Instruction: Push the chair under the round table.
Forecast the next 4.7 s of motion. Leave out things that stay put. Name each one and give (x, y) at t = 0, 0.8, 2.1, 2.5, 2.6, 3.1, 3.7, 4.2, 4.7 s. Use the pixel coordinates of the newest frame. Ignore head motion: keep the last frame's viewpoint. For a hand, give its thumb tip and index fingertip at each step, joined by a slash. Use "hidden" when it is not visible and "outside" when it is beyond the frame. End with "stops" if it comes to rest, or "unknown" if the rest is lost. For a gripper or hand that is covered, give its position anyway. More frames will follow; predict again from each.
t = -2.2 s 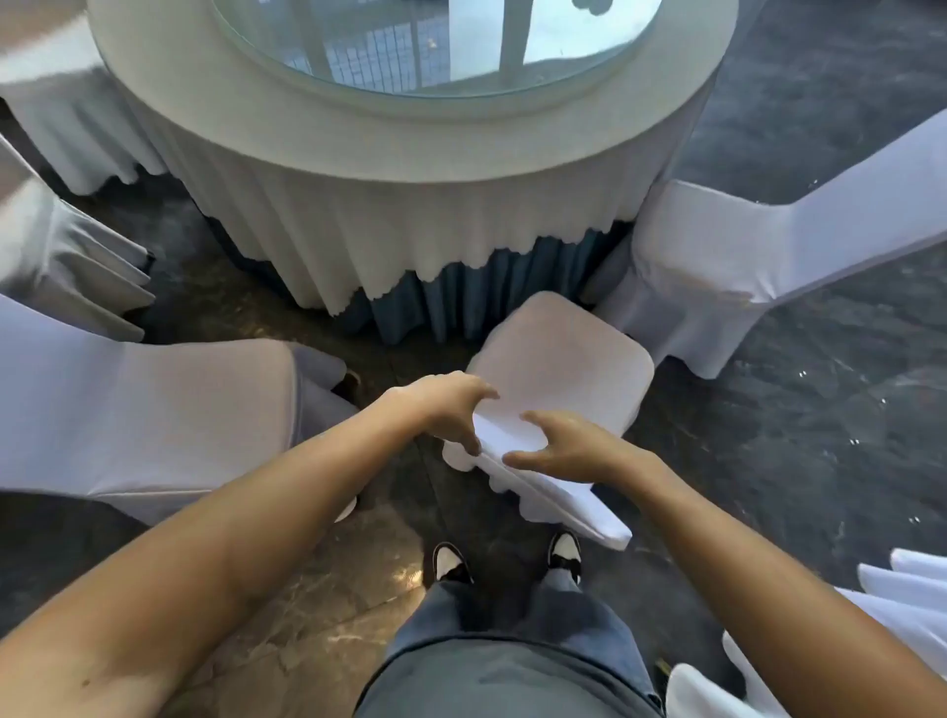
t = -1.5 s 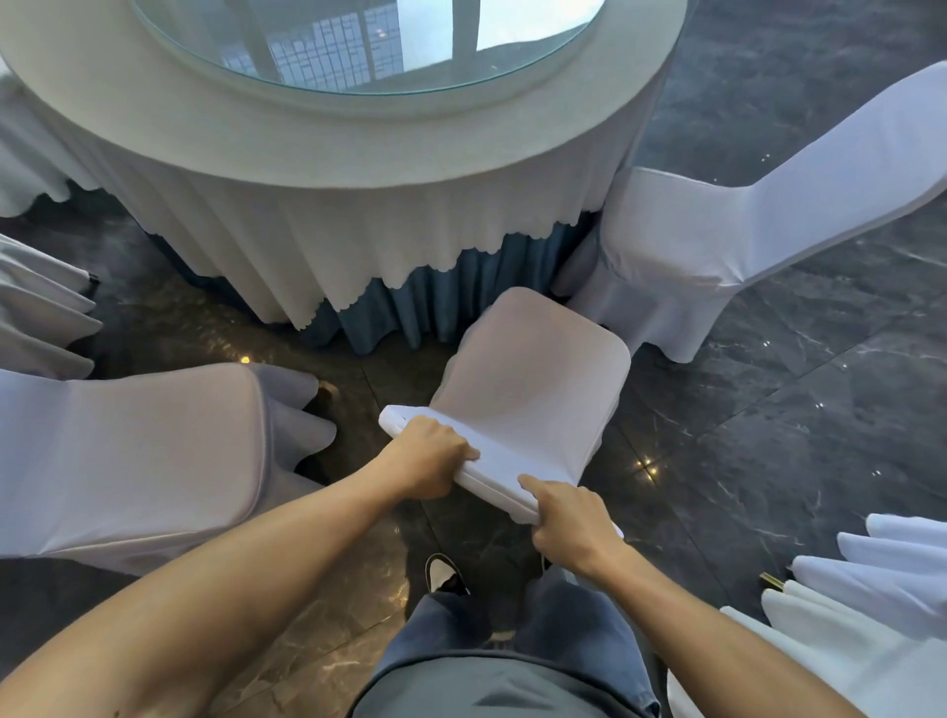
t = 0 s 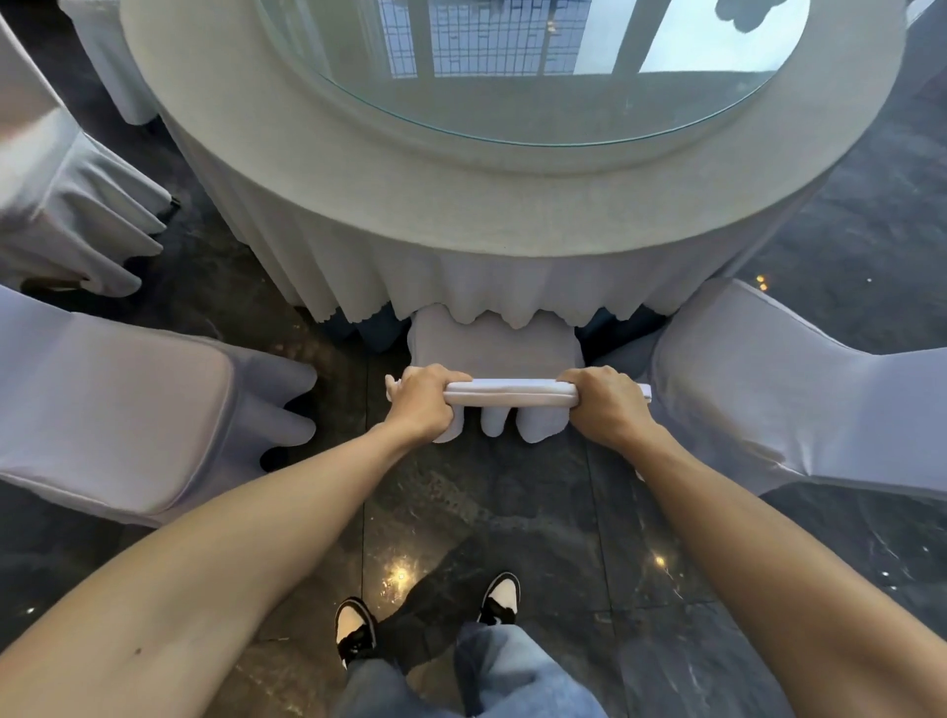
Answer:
white-covered banquet chair: (500, 370) (525, 379) stops
white-covered banquet chair: (126, 415) (126, 415) (126, 415) (126, 415) (122, 389) (124, 403) (207, 373) (262, 357) (288, 339)
left hand: (431, 407)/(475, 386) (240, 471)/(269, 423) outside outside outside outside outside outside outside
right hand: (586, 404)/(565, 398) (366, 437)/(375, 410) outside outside outside outside outside outside/(11, 425) (103, 408)/(113, 399)

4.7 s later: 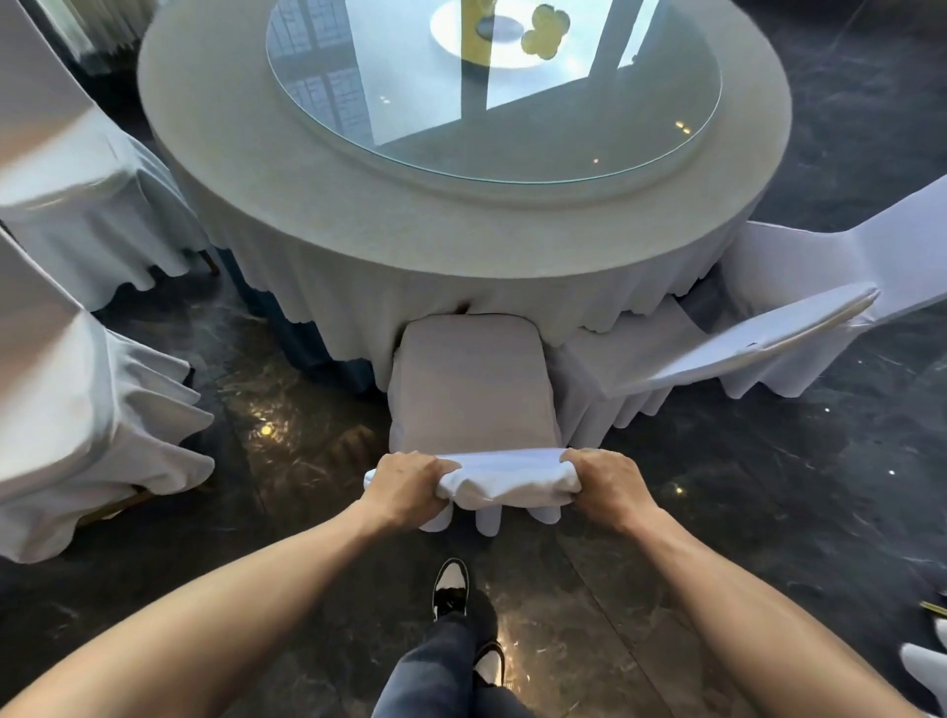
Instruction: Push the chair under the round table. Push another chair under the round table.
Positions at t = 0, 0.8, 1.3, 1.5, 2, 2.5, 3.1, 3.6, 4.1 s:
white-covered banquet chair: (473, 415) (491, 398) (493, 405) (490, 409) (487, 392) (487, 386) (495, 384) stops
left hand: (440, 486)/(438, 477) (522, 434)/(518, 432) (556, 460)/(548, 452) (566, 475)/(568, 460) (541, 438)/(550, 407) (599, 423)/(589, 405) (791, 334)/(760, 321) outside outside
right hand: (579, 485)/(574, 476) (636, 416)/(632, 407) (667, 416)/(653, 412) (672, 415)/(656, 409) (661, 375)/(649, 380) (676, 384)/(650, 362) (893, 307)/(848, 287) outside outside

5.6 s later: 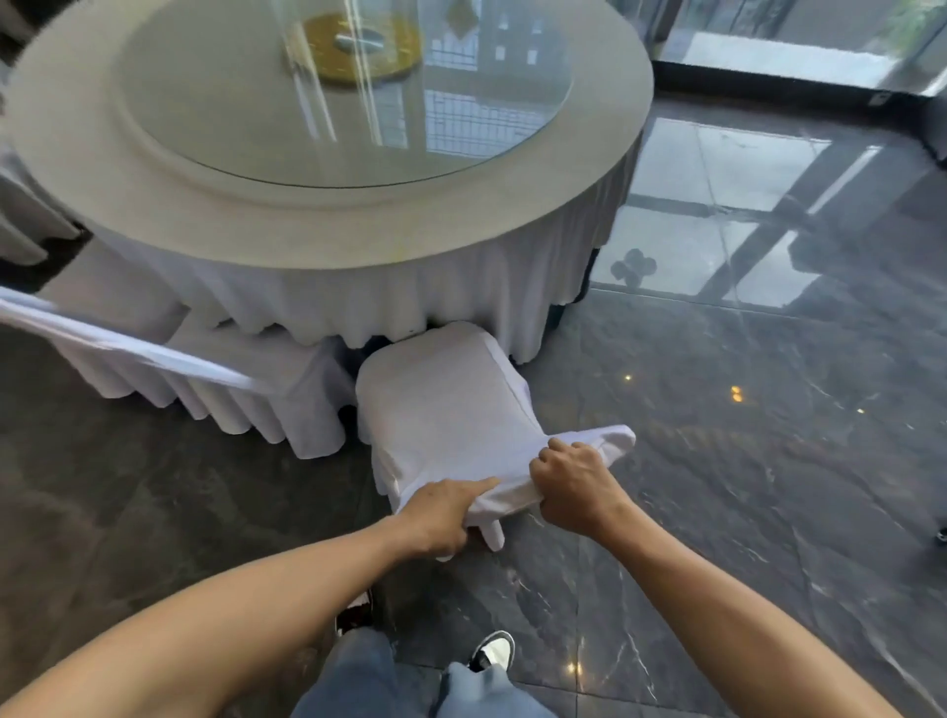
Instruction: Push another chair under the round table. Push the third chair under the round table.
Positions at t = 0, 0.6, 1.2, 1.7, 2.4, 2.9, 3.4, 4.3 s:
white-covered banquet chair: (266, 378) (266, 378) (266, 378) (266, 378) (266, 378) (176, 336) (106, 297) hidden
white-covered banquet chair: (459, 429) (400, 381) (393, 378) (383, 369) (343, 365) (327, 363) (330, 354) (535, 311)
left hand: (452, 529)/(494, 473) (250, 391)/(297, 374) (247, 374)/(289, 360) (218, 388)/(250, 354) (155, 361)/(202, 336) (93, 339)/(107, 333) (280, 331)/(294, 315) (705, 269)/(694, 233)
right hand: (563, 514)/(555, 499) (319, 403)/(330, 398) (309, 388)/(308, 381) (292, 392)/(297, 381) (267, 379)/(271, 371) (263, 378)/(269, 367) (302, 366)/(324, 367) (734, 291)/(762, 265)

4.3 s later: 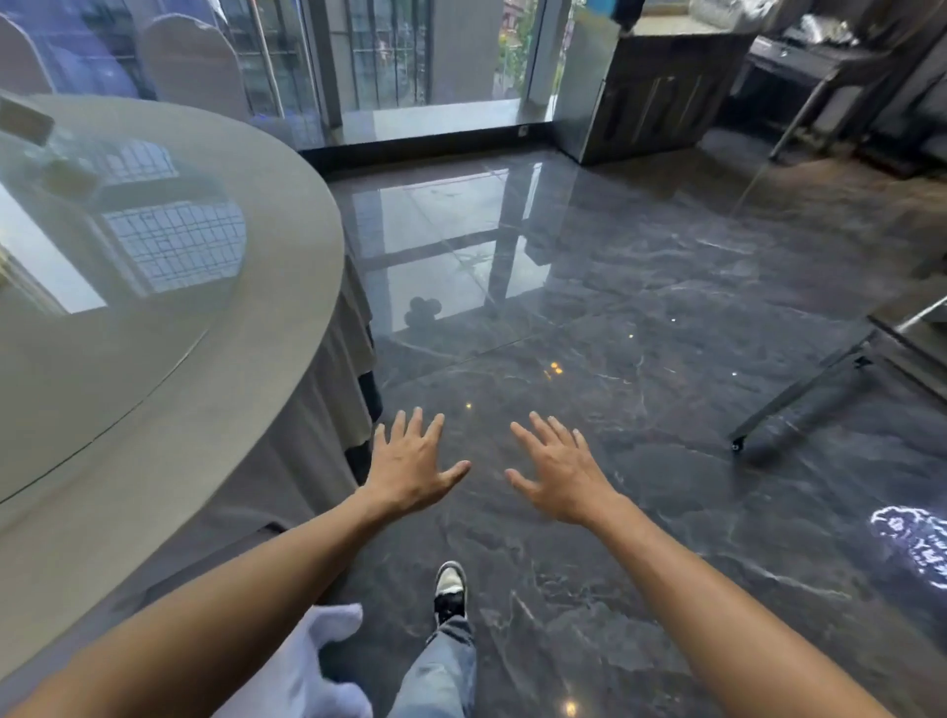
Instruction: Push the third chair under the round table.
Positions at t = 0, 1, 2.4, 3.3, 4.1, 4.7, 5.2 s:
white-covered banquet chair: (195, 71) (195, 71) (195, 71) (195, 71) (180, 73) (131, 81) (117, 81)
left hand: (469, 461)/(437, 412) (471, 141)/(447, 142) (325, 40)/(304, 45) (203, 3)/(182, 14) (178, 27)/(158, 29) (124, 34)/(103, 37) (114, 33)/(95, 39)
right hand: (509, 471)/(518, 420) (494, 152)/(488, 147) (339, 45)/(328, 45) (186, 7)/outside (145, 30)/(149, 40) (85, 34)/(90, 43) (73, 36)/(82, 46)

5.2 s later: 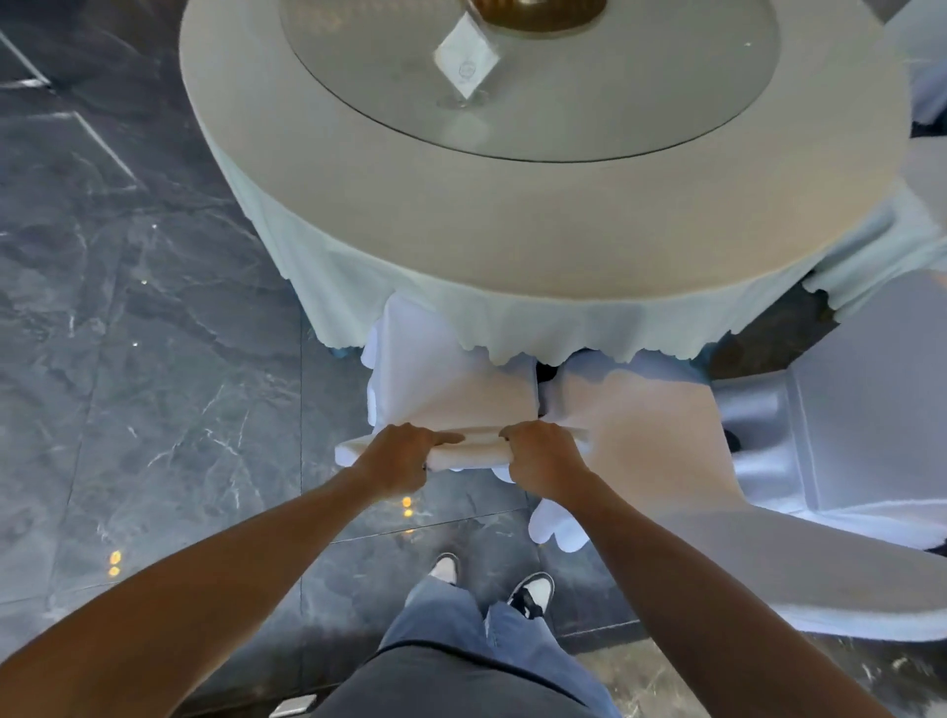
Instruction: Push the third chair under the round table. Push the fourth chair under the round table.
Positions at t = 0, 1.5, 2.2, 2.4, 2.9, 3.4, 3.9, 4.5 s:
white-covered banquet chair: (451, 400) (512, 396) stops
white-covered banquet chair: (658, 466) (662, 485) (631, 402) (639, 397) (636, 398) (649, 393) stops
white-covered banquet chair: (843, 437) (843, 437) (843, 437) (843, 437) (843, 437) (843, 437) (843, 437) (916, 430)
left hand: (418, 460)/(464, 432) (785, 621)/(809, 564) (728, 431)/(752, 404) (729, 414)/(753, 385) (712, 413)/(729, 385) (747, 416)/(746, 396) (905, 360)/(918, 322) (937, 330)/outside
right hand: (524, 460)/(506, 441) (915, 639)/(874, 581) (805, 428)/(781, 406) (805, 405)/(783, 388) (795, 405)/(776, 386) (814, 410)/(798, 391) outside outside

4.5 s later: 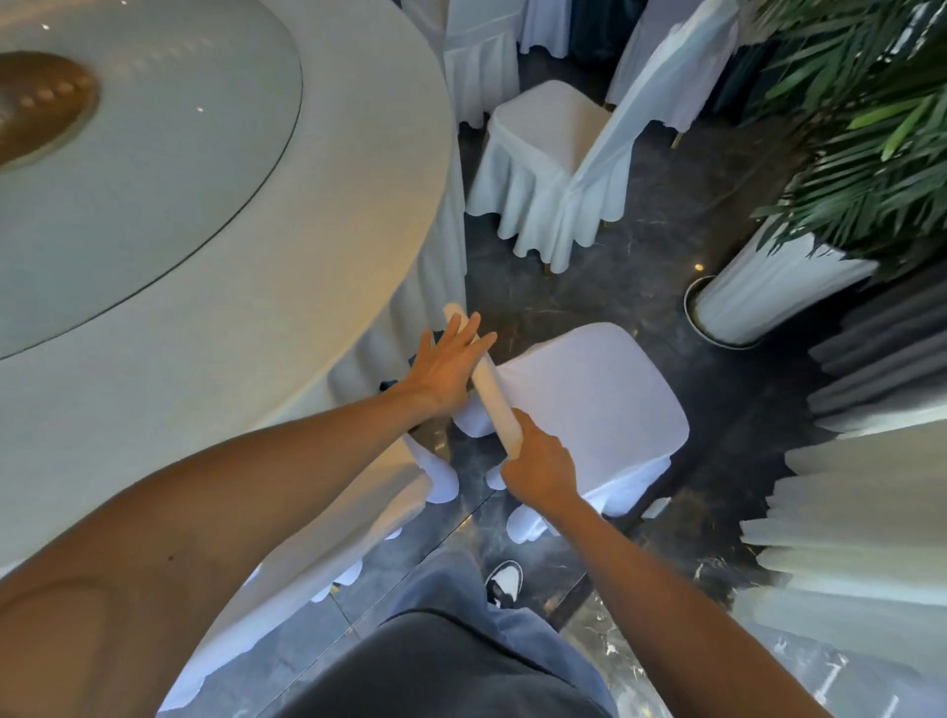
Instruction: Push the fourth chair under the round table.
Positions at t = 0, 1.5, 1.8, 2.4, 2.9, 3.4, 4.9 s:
white-covered banquet chair: (570, 415) (530, 333) (528, 344) (519, 352) (527, 344) (442, 413) (442, 413)
left hand: (456, 385)/(489, 332) (546, 400)/(543, 380) (511, 411)/(522, 381) (491, 421)/(504, 392) (563, 393)/(537, 374) (607, 231)/(574, 213) (702, 24)/(694, 18)
right hand: (504, 459)/(513, 417) (631, 329)/(592, 337) (607, 346)/(576, 347) (597, 358)/(560, 361) (627, 349)/(584, 344) (674, 204)/(649, 202) (720, 18)/(701, 20)

